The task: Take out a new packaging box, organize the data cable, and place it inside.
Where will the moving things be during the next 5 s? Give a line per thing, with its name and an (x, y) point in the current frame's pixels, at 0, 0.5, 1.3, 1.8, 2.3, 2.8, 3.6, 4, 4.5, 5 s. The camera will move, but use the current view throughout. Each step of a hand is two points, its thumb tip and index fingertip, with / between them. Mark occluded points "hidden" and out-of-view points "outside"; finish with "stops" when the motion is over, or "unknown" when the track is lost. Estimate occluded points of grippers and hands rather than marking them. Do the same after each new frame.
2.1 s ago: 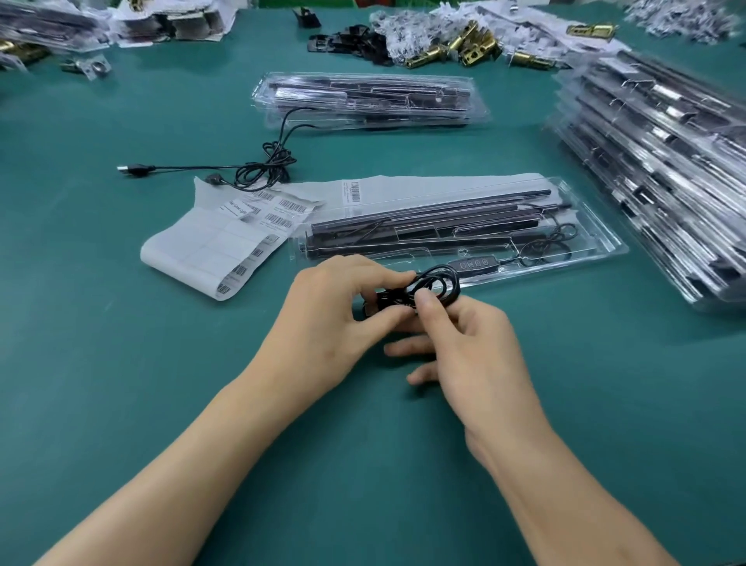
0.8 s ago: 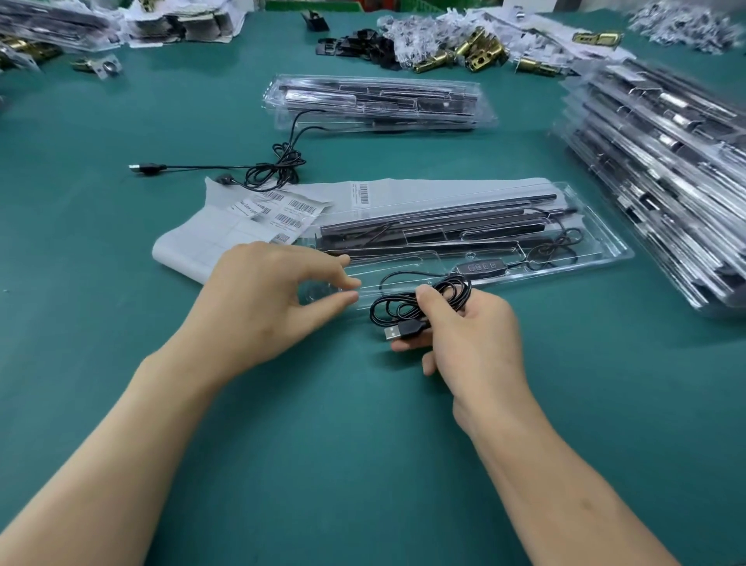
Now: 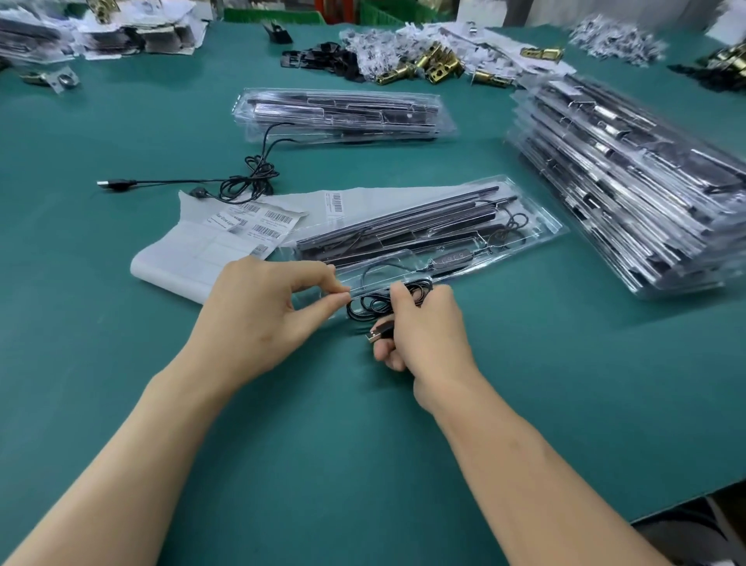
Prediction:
coiled black USB cable: (387, 302) (393, 299) (399, 296) (389, 293) (380, 292) (380, 291) (378, 287) stops
left hand: (346, 293)/(338, 299) (345, 295)/(338, 301) (348, 298)/(339, 302) (346, 297)/(341, 302) (349, 302)/(339, 310) (339, 311)/(337, 311) (339, 316)/(336, 318) (335, 318)/(331, 319) stops
right hand: (401, 287)/(406, 303) (400, 314)/(397, 303) (396, 308)/(403, 299) (389, 295)/(438, 290) (414, 291)/(426, 288) (415, 309)/(420, 289) (434, 281)/(415, 290) (422, 287)/(418, 281) (421, 285)/(410, 282) (410, 276)/(439, 274)

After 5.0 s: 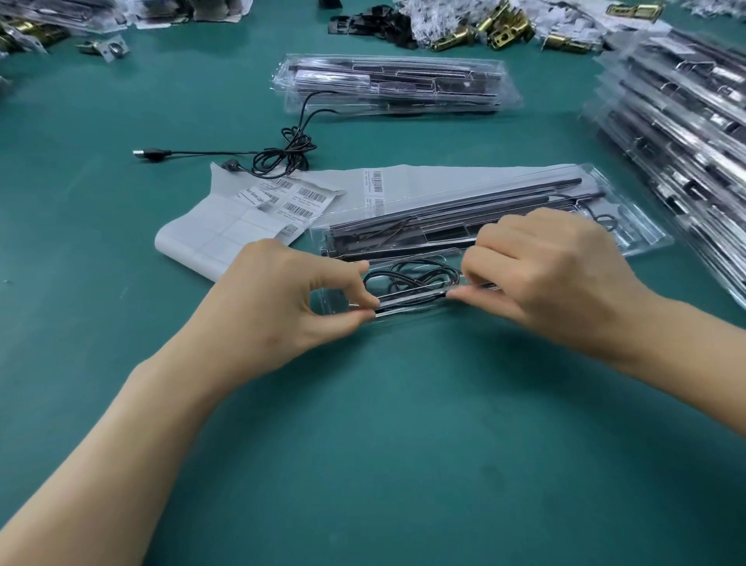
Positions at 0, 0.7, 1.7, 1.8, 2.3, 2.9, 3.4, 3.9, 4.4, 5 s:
coiled black USB cable: (410, 280) (412, 280) (413, 281) (412, 282) (388, 278) (408, 282) stops
clear plastic blister package with lamp: (478, 225) (484, 232) (484, 233) (483, 234) (486, 230) (484, 235) stops
left hand: (367, 320)/(367, 317) (365, 315)/(363, 318) (363, 322)/(360, 321) (363, 320)/(361, 322) (358, 330)/(362, 289) (362, 308)/(347, 316) (358, 302)/(344, 313) (354, 310)/(341, 318) (373, 311)/(362, 299) (357, 313)/(367, 279)
right hand: (457, 270)/(492, 270) (442, 342)/(466, 293) (426, 345)/(449, 276) (440, 355)/(455, 298) (414, 305)/(405, 283) (386, 348)/(382, 315) (380, 355)/(379, 304) (379, 356)/(376, 289) (376, 354)/(363, 302) (375, 354)/(360, 275)

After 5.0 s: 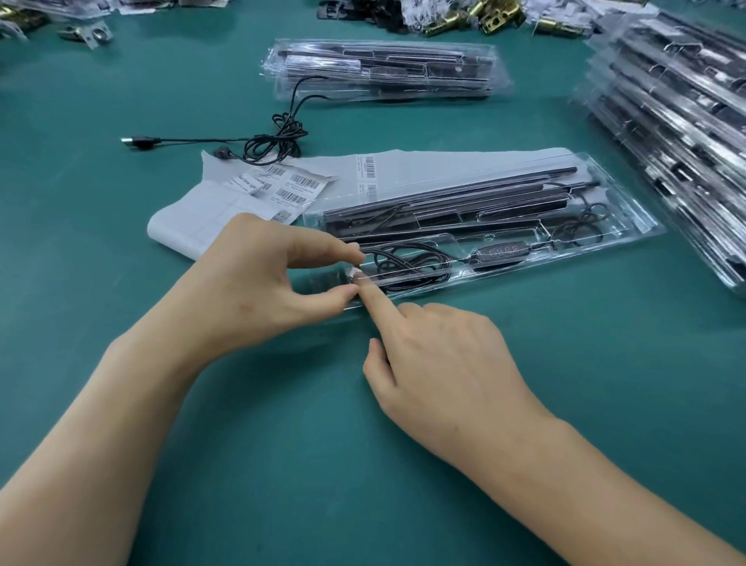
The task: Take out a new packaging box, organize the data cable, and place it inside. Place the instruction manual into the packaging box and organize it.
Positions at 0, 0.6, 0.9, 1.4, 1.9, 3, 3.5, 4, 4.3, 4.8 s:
coiled black USB cable: (404, 266) (406, 269) (406, 269) (398, 269) (390, 270) (402, 268) (403, 264) (397, 273) stops
left hand: (351, 295)/(360, 261) (353, 320)/(370, 288) (351, 313)/(369, 292) (349, 312)/(366, 297) (353, 311)/(366, 303) (345, 304)/(341, 311) (347, 299)/(342, 307) (347, 312)/(344, 315) (348, 318)/(349, 313) (363, 284)/(344, 283)
right hand: (369, 334)/(354, 258) (413, 336)/(390, 308) (467, 274)/(460, 259) (448, 252)/(461, 264) (466, 245)/(450, 272) (460, 315)/(449, 287) (460, 338)/(418, 272) (486, 325)/(453, 300) (471, 298)/(461, 264) (443, 293)/(431, 277)

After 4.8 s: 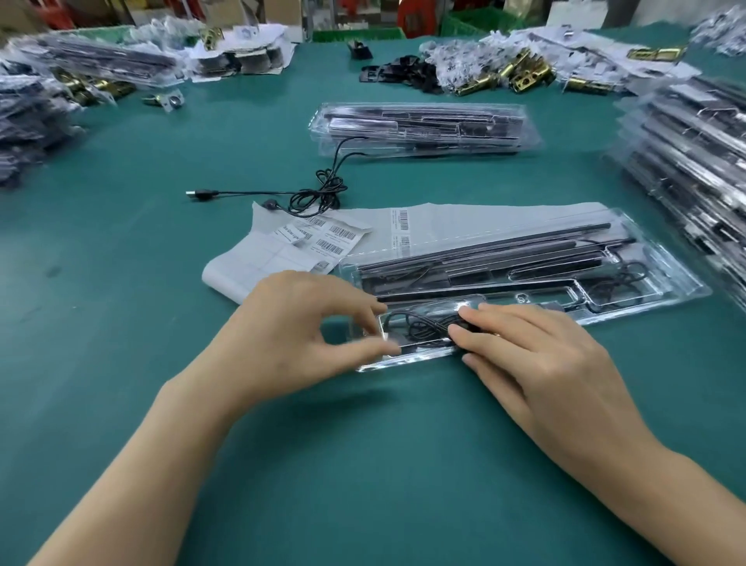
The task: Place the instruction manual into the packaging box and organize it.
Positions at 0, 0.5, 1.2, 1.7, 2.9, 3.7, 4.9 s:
long white barcode label backing sheet: (379, 230) (379, 230) (315, 249) (309, 259) (380, 230) (420, 233) (419, 236)
left hand: (395, 340)/(377, 336) (317, 243)/(291, 209) (314, 258)/(287, 231) (260, 259)/(307, 250) (373, 204)/(386, 191) (406, 199)/(401, 191) (406, 185)/(398, 200)
right hand: (473, 348)/(461, 332) (383, 233)/(383, 248) (336, 240)/(340, 243) (323, 244)/(330, 248) (414, 200)/(414, 208) (405, 198)/(405, 204) (404, 199)/(398, 205)

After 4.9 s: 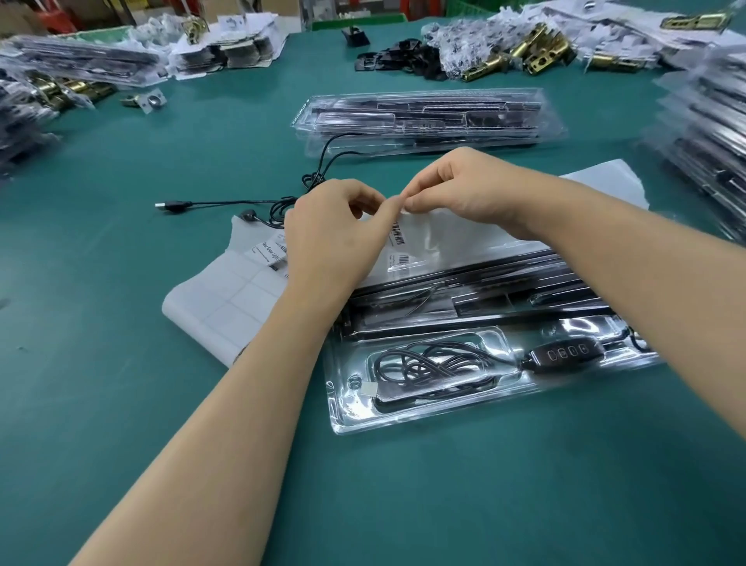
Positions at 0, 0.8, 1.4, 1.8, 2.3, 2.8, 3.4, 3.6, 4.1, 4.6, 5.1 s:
long white barcode label backing sheet: (420, 251) (386, 257) (377, 247) (377, 247) (377, 247) (377, 247) (276, 296) (268, 301) (258, 305) (254, 310) (274, 300)
small barcode sticker: (396, 230) (389, 230) (467, 181) (458, 211) (414, 216) (410, 242) (420, 245) stops
small white instruction manual: hidden hidden hidden hidden hidden hidden (271, 251) (276, 251) (269, 262) (264, 255) (287, 232)
left hand: (401, 191)/(392, 210) (376, 211)/(370, 231) (449, 134)/(437, 163) (433, 180)/(438, 207) (376, 216)/(381, 229) (248, 239)/(261, 232) (237, 263)/(261, 253) (233, 262)/(254, 252) (177, 228)/(208, 261) (218, 241)/(233, 273) (261, 275)/(254, 248)
right hand: (401, 206)/(394, 214) (426, 206)/(412, 218) (473, 196)/(480, 207) (481, 224)/(487, 233) (431, 212)/(446, 242) (412, 233)/(467, 229) (265, 244)/(294, 251) (305, 238)/(302, 245) (317, 247)/(313, 246) (303, 241)/(290, 241) (328, 207)/(310, 192)

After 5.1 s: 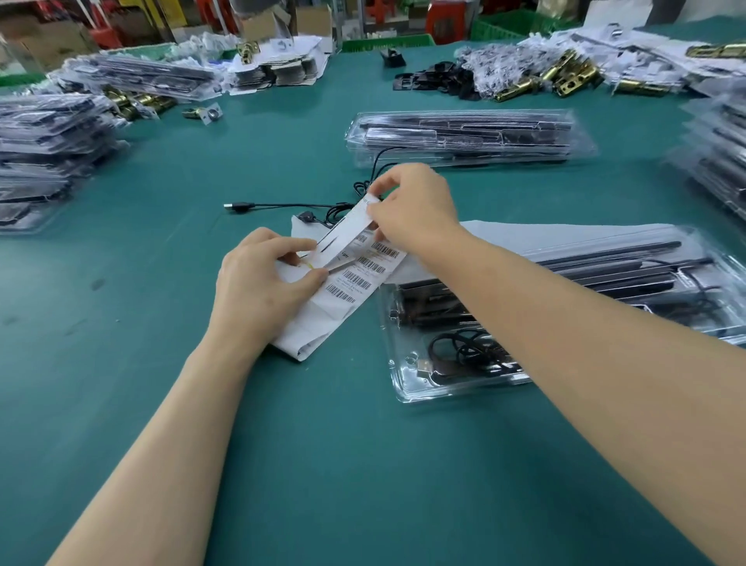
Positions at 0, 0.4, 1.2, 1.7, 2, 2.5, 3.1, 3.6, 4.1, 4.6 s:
clear plastic blister package with lamp: (571, 298) (571, 298) (571, 298) (587, 308) (584, 309) (580, 308) (580, 309) (581, 310) (567, 305) (573, 296)
long white barcode label backing sheet: (344, 286) (433, 252) stops
small white instruction manual: (345, 231) (480, 223) (632, 369) (555, 400) (571, 399) (547, 394) (503, 376) (496, 361) (496, 353) (478, 352)
left hand: (323, 268)/(317, 244) (314, 238)/(313, 240) (508, 408)/(492, 347) (494, 378)/(468, 376) (492, 367)/(461, 367) (493, 363)/(464, 360) (493, 362)/(462, 359) (496, 364)/(463, 358) (493, 366)/(466, 361) (483, 386)/(463, 362)
right hand: (382, 210)/(368, 197) (528, 205)/(529, 184) (623, 371)/(617, 387) (541, 411)/(528, 390) (553, 405)/(544, 383) (532, 396)/(529, 367) (503, 385)/(478, 398) (504, 363)/(540, 408) (560, 352)/(570, 333) (558, 346)/(531, 358)

